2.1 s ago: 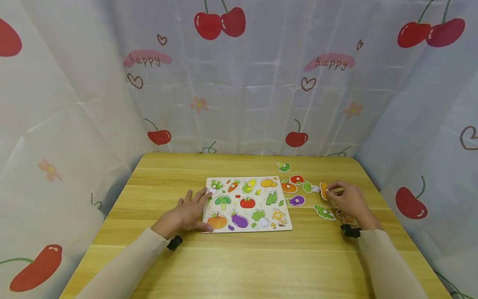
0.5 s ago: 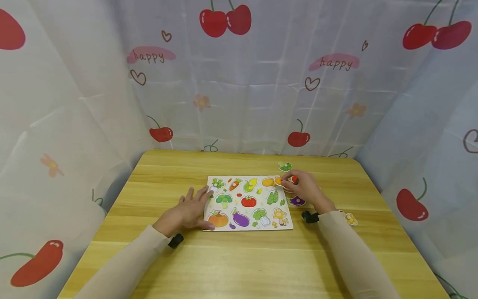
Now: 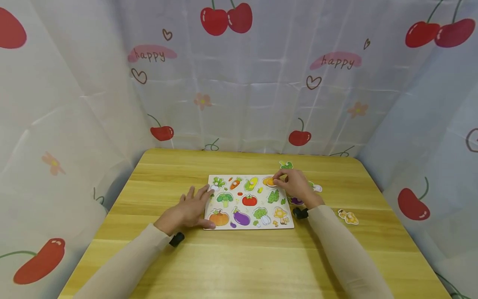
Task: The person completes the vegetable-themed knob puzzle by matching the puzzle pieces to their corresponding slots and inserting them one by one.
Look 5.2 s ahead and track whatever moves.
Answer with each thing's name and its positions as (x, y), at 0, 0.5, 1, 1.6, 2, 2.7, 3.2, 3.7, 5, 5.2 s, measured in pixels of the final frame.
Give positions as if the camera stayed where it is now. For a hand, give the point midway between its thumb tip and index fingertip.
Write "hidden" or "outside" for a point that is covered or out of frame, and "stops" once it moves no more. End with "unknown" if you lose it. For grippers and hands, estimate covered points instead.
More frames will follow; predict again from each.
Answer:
right hand: (276, 181) (273, 180) (271, 181) (271, 181) (271, 180) (271, 181) (272, 181) (276, 177) (287, 170) (288, 169)

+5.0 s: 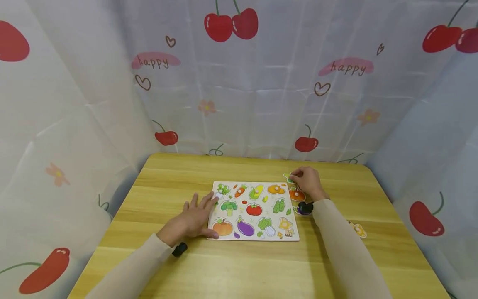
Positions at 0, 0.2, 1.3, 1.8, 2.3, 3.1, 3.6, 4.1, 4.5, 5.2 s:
green broccoli puzzle piece: (291, 178) (290, 177) (277, 181) (264, 191) (248, 197) (238, 202) (233, 202) (230, 205) stops
right hand: (293, 176) (294, 175) (280, 183) (268, 192) (252, 198) (242, 202) (238, 203) (234, 204) (231, 204) (229, 205)

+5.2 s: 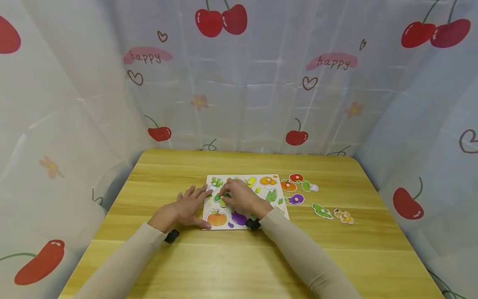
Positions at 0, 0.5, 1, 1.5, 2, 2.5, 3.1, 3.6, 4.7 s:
right hand: (223, 198) (222, 198) (222, 199) (223, 199) (225, 199) (232, 198) (244, 196) (256, 191) (294, 176)

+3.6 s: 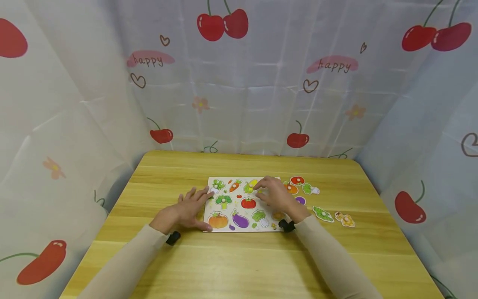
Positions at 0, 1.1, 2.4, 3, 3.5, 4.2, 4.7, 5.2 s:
red tomato puzzle piece: (297, 180) (297, 180) (297, 181) (300, 180) (299, 182) (286, 186) (272, 190) (257, 197)
right hand: (257, 193) (295, 179) (299, 181) (301, 179) (300, 181) (285, 184) (271, 190) (257, 197)

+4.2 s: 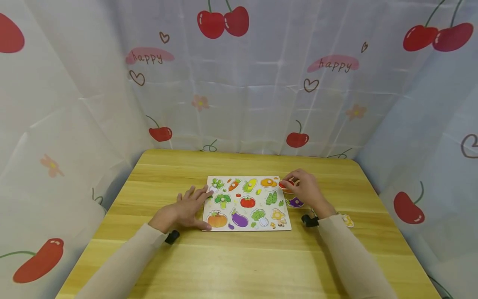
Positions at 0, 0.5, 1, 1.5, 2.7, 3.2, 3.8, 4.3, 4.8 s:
red tomato puzzle piece: (285, 185) (271, 190) (256, 197) (248, 202) stops
right hand: (284, 183) (271, 190) (256, 196) (250, 200) (248, 202) (249, 203) (252, 201) (264, 195) (277, 193)

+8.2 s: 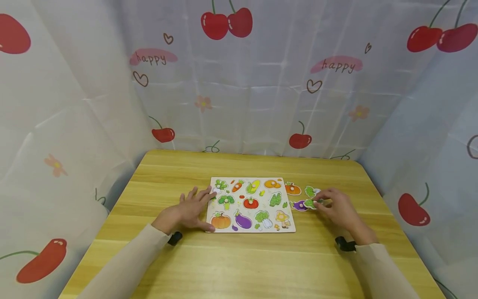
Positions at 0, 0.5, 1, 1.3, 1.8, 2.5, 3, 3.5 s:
green pea pod puzzle piece: (311, 203) (301, 201) (289, 199) (283, 200) (277, 200) stops
right hand: (316, 203) (305, 200) (294, 198) (288, 198) (281, 199) (278, 200) stops

